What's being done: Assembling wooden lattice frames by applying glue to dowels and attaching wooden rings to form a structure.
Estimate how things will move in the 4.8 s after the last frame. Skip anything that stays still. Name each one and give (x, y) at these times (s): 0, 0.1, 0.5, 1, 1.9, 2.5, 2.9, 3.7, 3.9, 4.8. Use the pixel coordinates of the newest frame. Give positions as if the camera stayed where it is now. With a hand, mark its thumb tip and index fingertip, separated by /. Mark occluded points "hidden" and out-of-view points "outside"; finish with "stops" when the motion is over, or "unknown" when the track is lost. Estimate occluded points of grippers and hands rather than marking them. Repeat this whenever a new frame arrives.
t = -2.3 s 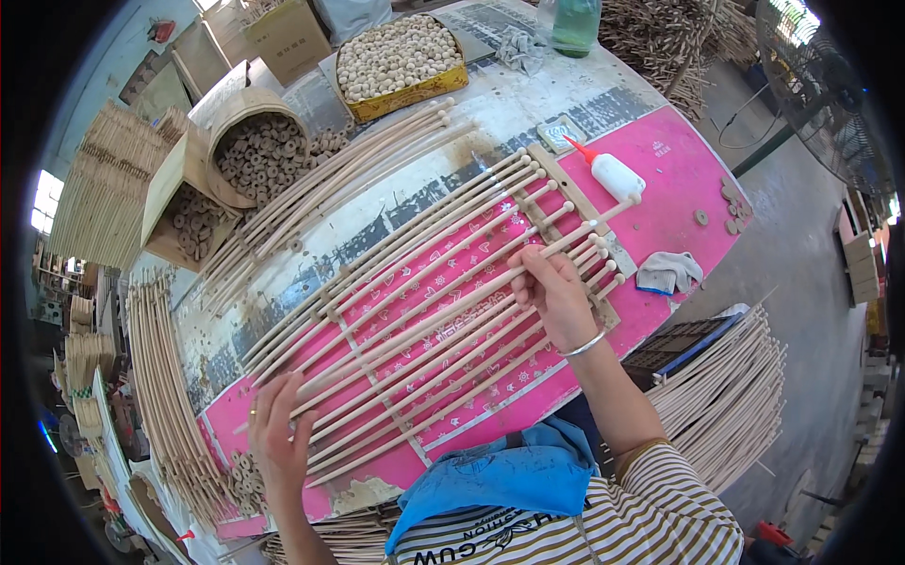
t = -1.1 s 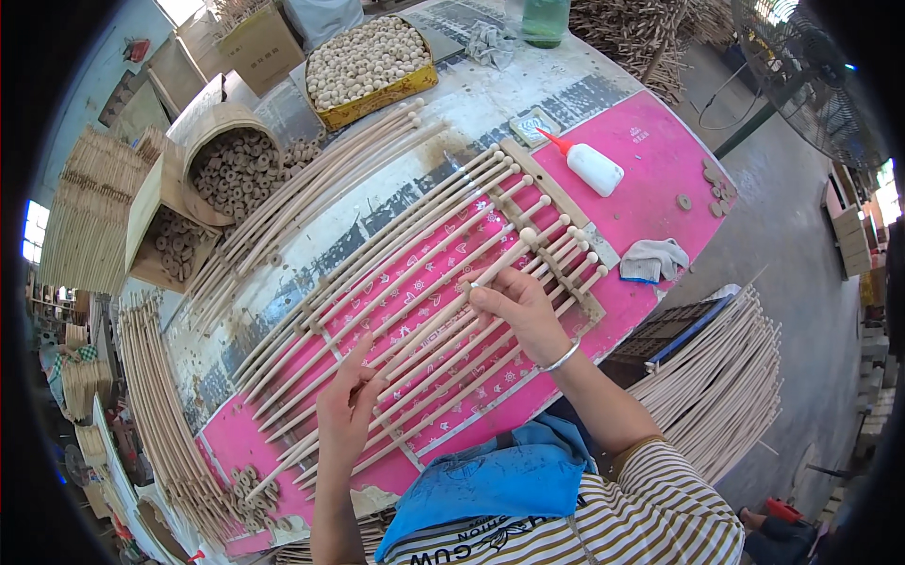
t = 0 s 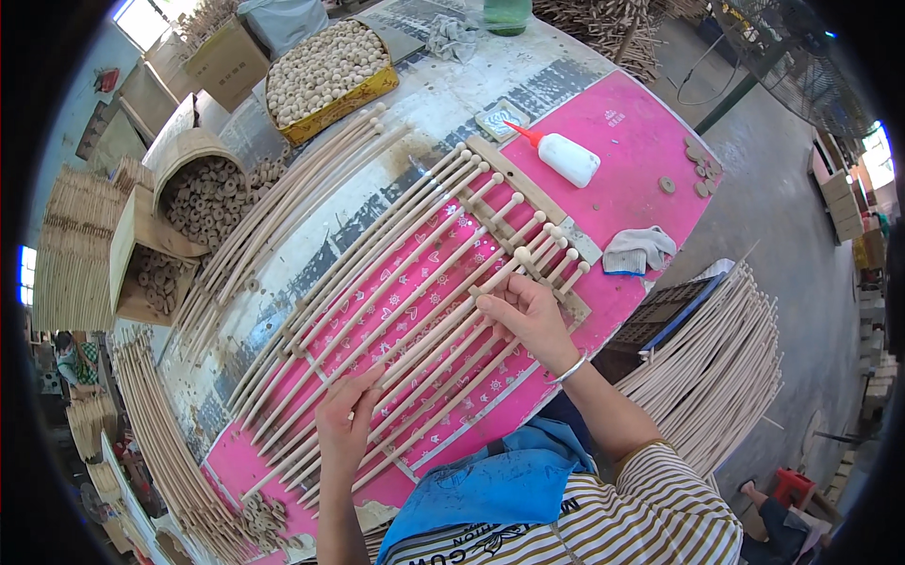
ball-tipped wooden dowel with ring: (407, 362) (409, 352) (395, 319) (400, 321) (390, 321) stops
ball-tipped wooden dowel with ring: (348, 292) (348, 292) (348, 292) (348, 292) (337, 294) (414, 355) (384, 371) (391, 371) (396, 370) (378, 300)
left hand: (375, 393)/(376, 369) (378, 378)/(381, 360) (397, 324)/(400, 307) (408, 320)/(409, 302) (324, 335)/(327, 317) (330, 447)/(315, 429) (385, 394)/(370, 370) (357, 417)/(355, 396) (356, 415)/(355, 395) (376, 318)/(375, 302)
right hand: (480, 300)/(479, 296) (493, 289)/(493, 286) (521, 282)/(515, 277) (511, 293)/(501, 286) (467, 317)/(454, 302) (455, 288)/(439, 308) (397, 351)/(385, 360) (452, 317)/(440, 299) (455, 319)/(446, 297) (484, 298)/(477, 295)

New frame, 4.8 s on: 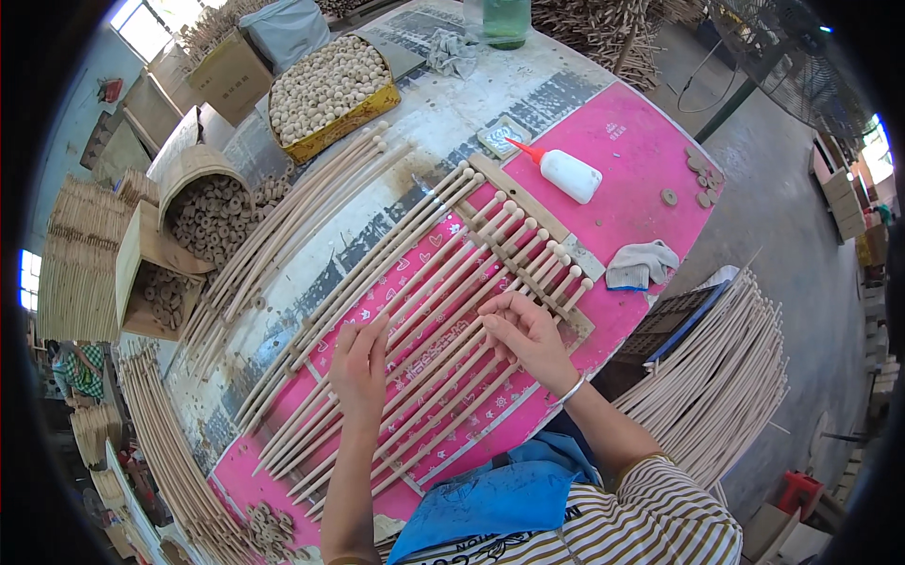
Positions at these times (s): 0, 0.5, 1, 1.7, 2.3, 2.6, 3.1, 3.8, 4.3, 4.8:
ball-tipped wooden dowel with ring: (345, 298) (345, 298) (348, 300) (397, 358) (385, 382) (390, 375) (385, 386) (385, 379) (363, 339) (371, 300)
left hand: (383, 337)/(382, 321) (392, 320)/(393, 304) (349, 322)/(346, 300) (341, 421)/(336, 392) (379, 414)/(350, 369) (366, 419)/(333, 371) (348, 446)/(332, 411) (348, 435)/(345, 412) (338, 373)/(339, 354) (362, 309)/(366, 294)
right hand: (489, 317)/(482, 314) (485, 325)/(476, 321) (484, 330)/(475, 327) (420, 322)/(406, 334) (384, 366)/(373, 381) (378, 391)/(365, 375) (432, 336)/(418, 318) (448, 315)/(444, 308) (465, 292)/(459, 289) (466, 304)/(454, 302)

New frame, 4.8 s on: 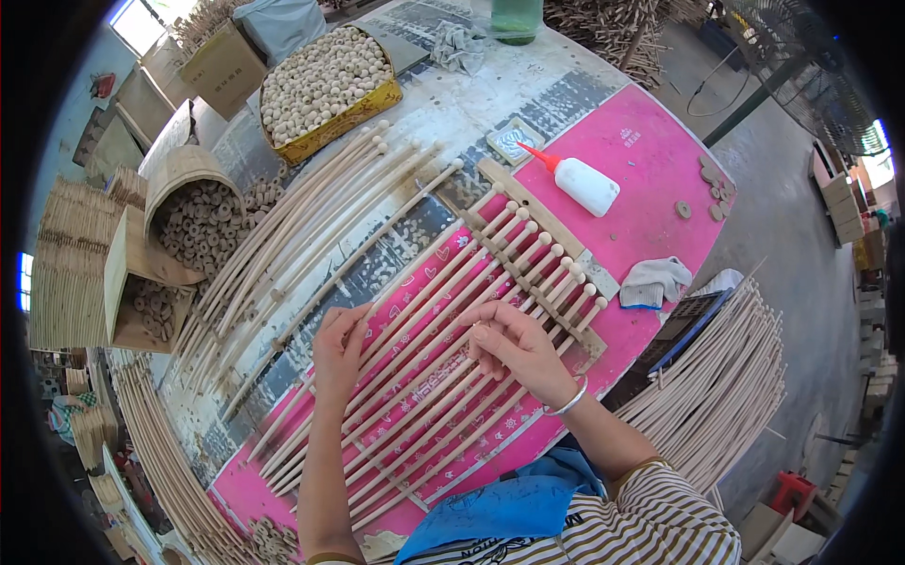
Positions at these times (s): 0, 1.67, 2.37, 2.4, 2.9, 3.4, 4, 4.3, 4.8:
ball-tipped wooden dowel with ring: (372, 314) (352, 325) stops
ball-tipped wooden dowel with ring: (328, 281) (327, 287) (364, 357) (368, 359) (375, 390) (381, 396) stops
left hand: (363, 325)/(366, 308) (307, 327)/(300, 299) (307, 436)/(306, 413) (310, 445)/(307, 420) (344, 440)/(335, 415) (350, 458)/(328, 424) (335, 471)/(332, 451) (335, 469)/(332, 449) (333, 459)/(331, 440)
right hand: (477, 327)/(463, 323) (486, 222)/(479, 212) (407, 317)/(391, 327) (408, 317)/(395, 330) (395, 368)/(382, 380) (398, 406)/(384, 390) (438, 351)/(425, 332) (442, 347)/(430, 332) (443, 341)/(437, 330)

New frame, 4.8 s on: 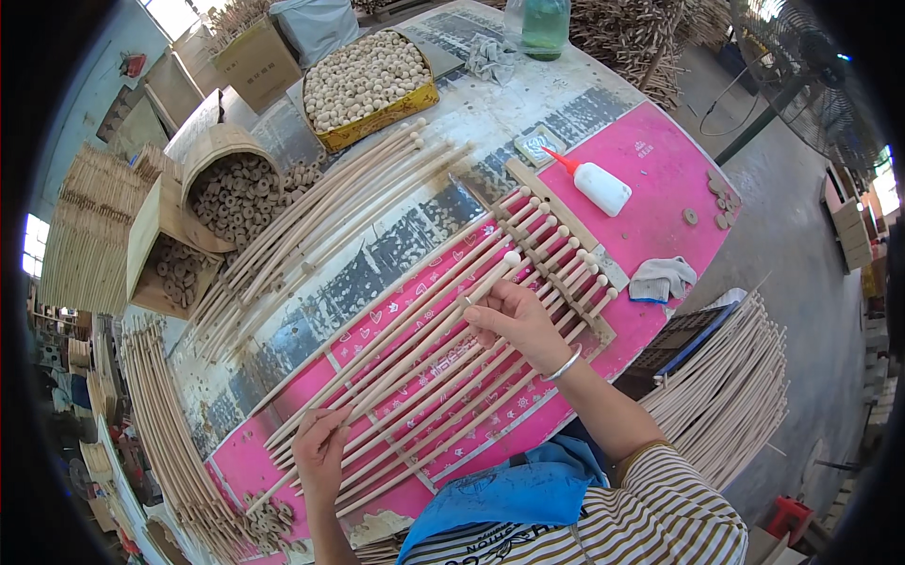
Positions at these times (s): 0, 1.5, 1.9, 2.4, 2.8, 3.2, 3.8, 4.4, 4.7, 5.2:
ball-tipped wooden dowel with ring: (394, 376) (377, 280) (375, 271) (379, 272) (368, 290) stops
ball-tipped wooden dowel with ring: hidden hidden hidden hidden (330, 256) (324, 265) (375, 323) (395, 395) (391, 409) (389, 406)
left hand: (345, 429)/(345, 409) (367, 294)/(374, 278) (363, 290)/(370, 275) (363, 293)/(369, 280) (323, 277)/(320, 248) (310, 276)/(315, 258) (309, 398)/(296, 365) (375, 418)/(348, 365) (365, 438)/(352, 397) (368, 441)/(367, 413)
right hand: (468, 312)/(462, 305) (489, 293)/(476, 286) (484, 197)/(481, 188) (477, 210)/(477, 205) (481, 205)/(479, 194) (476, 236)/(471, 227) (430, 263)/(415, 283) (404, 403)/(384, 376) (443, 361)/(425, 336) (458, 360)/(438, 332)

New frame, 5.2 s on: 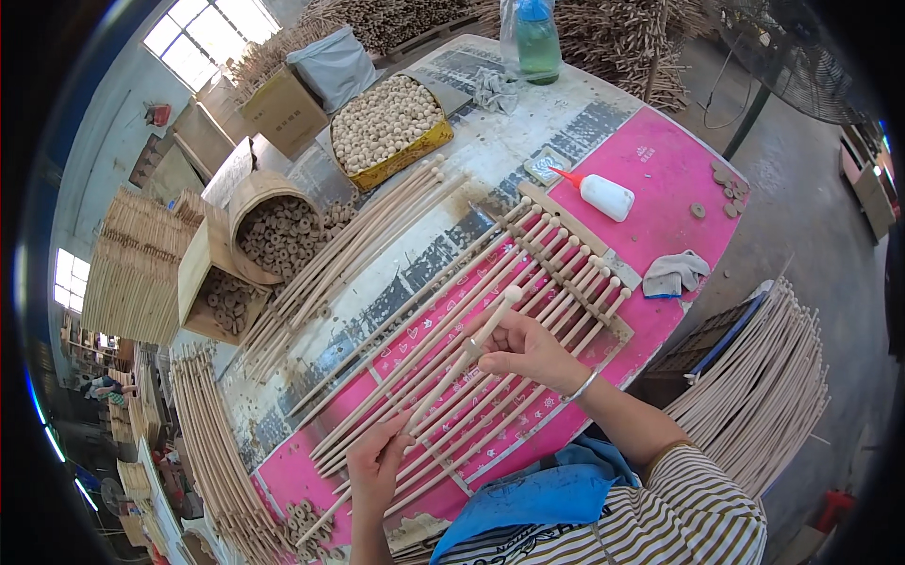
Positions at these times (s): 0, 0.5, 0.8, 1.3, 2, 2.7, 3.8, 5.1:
white glue bottle with red nozzle: (604, 196) (604, 196) (604, 196) (604, 196) (604, 196) (626, 184) (320, 360) (316, 366)
ball-tipped wooden dowel with ring: (423, 407) (423, 400) (423, 389) (399, 305) (423, 283) (376, 325) hidden hidden
left hand: (404, 441)/(404, 415) (405, 429)/(406, 405) (405, 414)/(406, 393) (400, 304)/(404, 289) (435, 276)/(437, 264) (419, 304)/(401, 281) (395, 321)/(368, 308) (387, 322)/(363, 310)
right hand: (479, 359)/(462, 337) (483, 350)/(476, 338) (483, 332)/(474, 323) (483, 321)/(479, 323) (514, 311)/(505, 307) (628, 192)/(633, 171) (332, 366)/(312, 344) (330, 370)/(309, 352)

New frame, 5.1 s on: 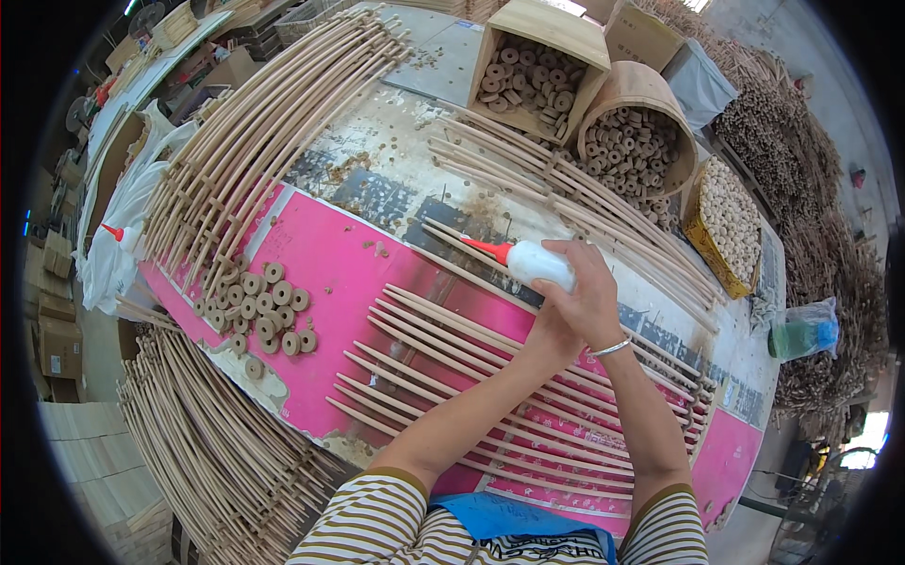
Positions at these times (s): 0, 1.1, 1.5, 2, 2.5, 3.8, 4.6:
white glue bottle with red nozzle: (536, 264) (525, 286) (511, 307) (505, 313) (504, 314) (485, 333) (481, 344)
left hand: (594, 318)/(596, 284) (600, 320)/(601, 287) (603, 319)/(603, 285) (600, 323)/(602, 288) (600, 324)/(603, 288) (610, 330)/(619, 290) (601, 330)/(605, 291)
right hand: (538, 284)/(551, 249) (531, 307)/(538, 268) (521, 329)/(523, 288) (520, 337)/(520, 297) (515, 339)/(515, 299) (508, 353)/(505, 314) (501, 366)/(492, 325)

